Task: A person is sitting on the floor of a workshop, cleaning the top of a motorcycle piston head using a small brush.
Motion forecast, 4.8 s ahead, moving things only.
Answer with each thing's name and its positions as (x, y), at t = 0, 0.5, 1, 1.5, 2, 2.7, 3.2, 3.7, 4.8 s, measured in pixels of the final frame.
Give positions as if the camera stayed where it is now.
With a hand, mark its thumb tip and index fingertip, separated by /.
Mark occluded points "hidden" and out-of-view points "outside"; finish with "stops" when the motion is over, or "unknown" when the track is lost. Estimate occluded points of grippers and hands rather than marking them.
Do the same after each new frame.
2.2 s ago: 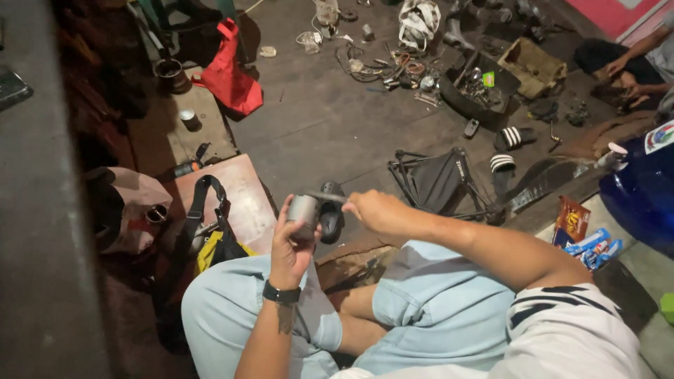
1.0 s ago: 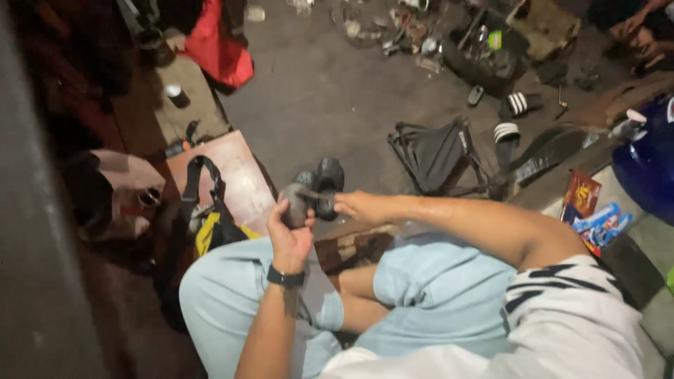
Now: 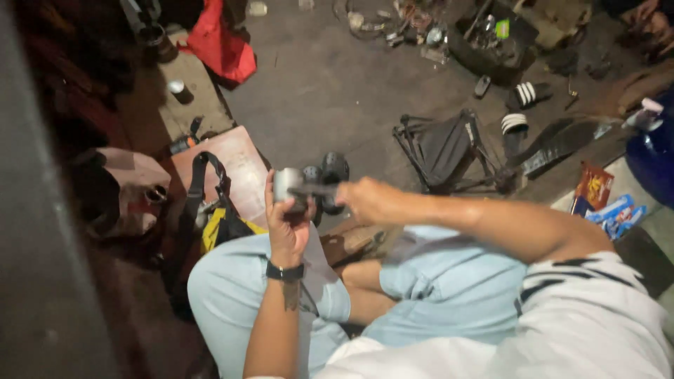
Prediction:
small gray brush: (319, 193) (314, 181) (313, 189) (313, 191) (311, 185) (320, 181) (320, 178) (322, 185) (309, 199)
left hand: (292, 199)/(268, 170) (281, 198)/(272, 166) (280, 208)/(297, 170) (271, 200)/(289, 169) (261, 200)/(270, 171) (285, 206)/(263, 170) (295, 204)/(270, 170) (303, 206)/(273, 165) (323, 209)/(286, 167)
right hand: (339, 197)/(348, 207) (340, 193)/(345, 199) (336, 208)/(343, 204) (343, 206)/(349, 199) (339, 199)/(340, 202) (347, 198)/(354, 192) (347, 192)/(357, 189) (350, 197)/(352, 191) (338, 201)/(341, 194)

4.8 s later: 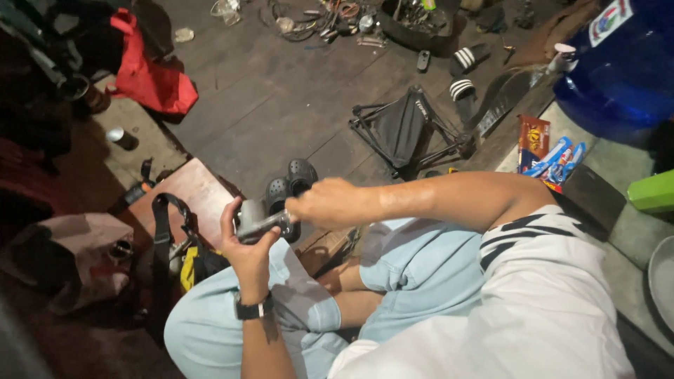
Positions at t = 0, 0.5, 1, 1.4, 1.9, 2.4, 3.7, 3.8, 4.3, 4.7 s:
silver motorcycle piston: (253, 220) (254, 221) (258, 223) (259, 223) (253, 218) (256, 221) (252, 221) (252, 218) (246, 221) (238, 221)
small gray brush: (269, 222) (274, 221) (273, 201) (277, 197) (275, 220) (276, 199) (271, 210) (272, 221) (275, 211) (265, 218)
left hand: (283, 229)/(236, 197) (283, 230)/(241, 199) (283, 229)/(244, 198) (285, 229)/(242, 198) (274, 227)/(236, 199) (276, 228)/(239, 199) (280, 226)/(235, 198) (280, 225)/(233, 196) (269, 228)/(226, 197) (240, 230)/(212, 201)
right hand: (297, 217)/(300, 209) (311, 221)/(307, 215) (300, 203)/(311, 202) (301, 203)/(310, 205) (306, 226)/(310, 224) (315, 208)/(309, 205) (296, 214)/(306, 213) (298, 221)/(303, 218) (295, 209)/(307, 216) (294, 216)/(293, 218)

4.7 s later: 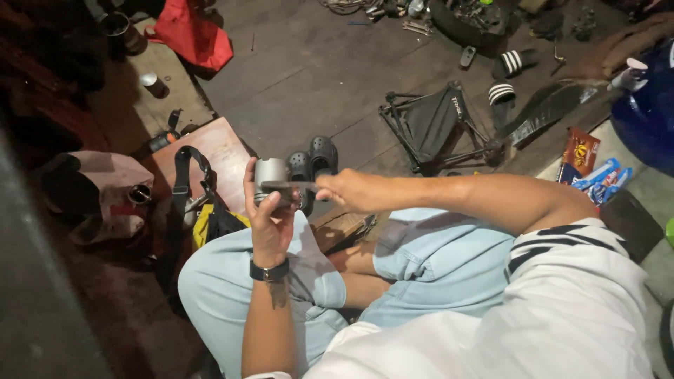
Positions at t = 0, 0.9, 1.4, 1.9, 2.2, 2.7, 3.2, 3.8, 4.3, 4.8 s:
small gray brush: (295, 185) (299, 185) (305, 167) (299, 186) (299, 167) (297, 186) (307, 163) (300, 179) (303, 178) (306, 175)
left hand: (274, 191)/(249, 159) (270, 191)/(252, 162) (276, 193)/(256, 163) (271, 195)/(247, 164) (265, 196)/(241, 165) (284, 198)/(253, 164) (286, 196)/(255, 163) (277, 195)/(252, 163) (275, 197)/(249, 163) (287, 197)/(254, 162)
right hand: (324, 189)/(321, 191) (325, 192)/(327, 194) (326, 179)/(337, 183) (325, 193)/(324, 194) (323, 177)/(329, 177) (326, 194)/(323, 191) (332, 172)/(335, 173) (327, 184)/(334, 190) (331, 184)/(335, 191) (332, 180)/(337, 182)

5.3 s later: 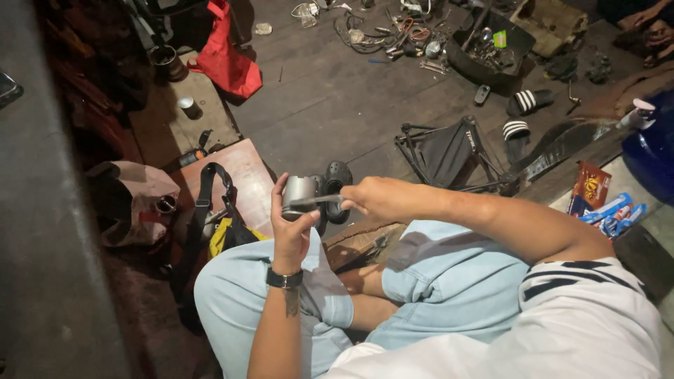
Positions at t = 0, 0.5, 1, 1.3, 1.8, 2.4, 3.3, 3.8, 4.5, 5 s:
small gray brush: (320, 199) (329, 176) (324, 195) (323, 199) (328, 178) (325, 179) (323, 183) (321, 203) (321, 205) (323, 188)
left hand: (319, 212)/(284, 175) (332, 217)/(292, 176) (330, 217)/(289, 176) (332, 217)/(293, 176) stops
right hand: (349, 205)/(351, 205) (357, 181)/(356, 179) (351, 203)/(348, 201) (349, 206)/(349, 203) (354, 187)/(353, 184) (349, 189)/(357, 192) (349, 189)/(356, 191) (362, 218)/(353, 208) (344, 208)/(353, 210) (347, 197)/(360, 197)

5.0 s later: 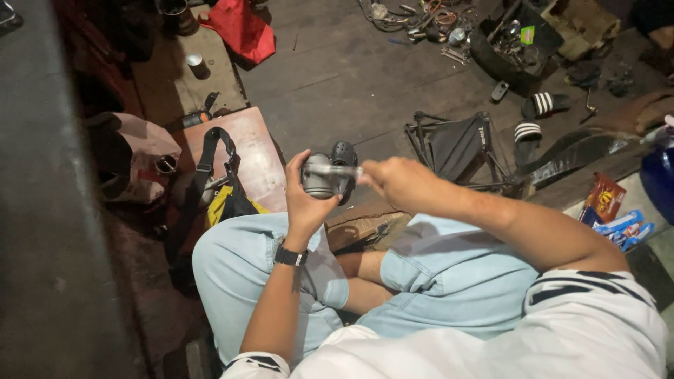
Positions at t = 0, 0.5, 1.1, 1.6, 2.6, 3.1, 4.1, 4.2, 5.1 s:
small gray brush: (338, 169) (338, 168) (338, 173) (335, 176) (328, 187) (341, 163) (352, 161) (345, 173) (349, 159)
left hand: (341, 197)/(310, 150) (345, 194)/(310, 149) (343, 193)/(306, 148) (344, 194)/(310, 149) (336, 192)/(306, 153) (325, 190)/(303, 153) (334, 194)/(312, 156) stops
right hand: (363, 181)/(374, 183) (362, 177)/(366, 180) (363, 183)/(363, 185) (359, 186)/(362, 187) (355, 190)/(348, 190) (371, 163)/(360, 157) (372, 156)/(374, 156) (364, 168)/(365, 168) (371, 156)/(366, 158)

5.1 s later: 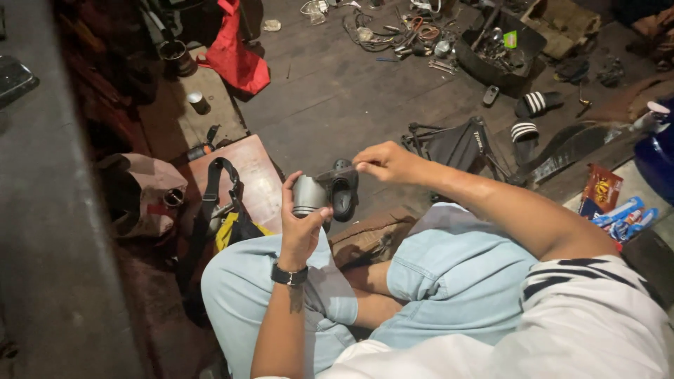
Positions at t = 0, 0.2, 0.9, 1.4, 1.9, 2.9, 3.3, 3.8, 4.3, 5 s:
small gray brush: (338, 173) (323, 201) (326, 196) (340, 173) (341, 182) (343, 167) (341, 174) (334, 191) (337, 178) (331, 190)
right hand: (359, 167)/(354, 169) (349, 187)/(347, 188) (348, 186)/(342, 183) (360, 166)/(358, 170) (352, 178)/(349, 174) (362, 163)/(356, 159) (360, 167)/(354, 163) (350, 179)/(340, 173) (359, 168)/(349, 164) (352, 178)/(344, 177)

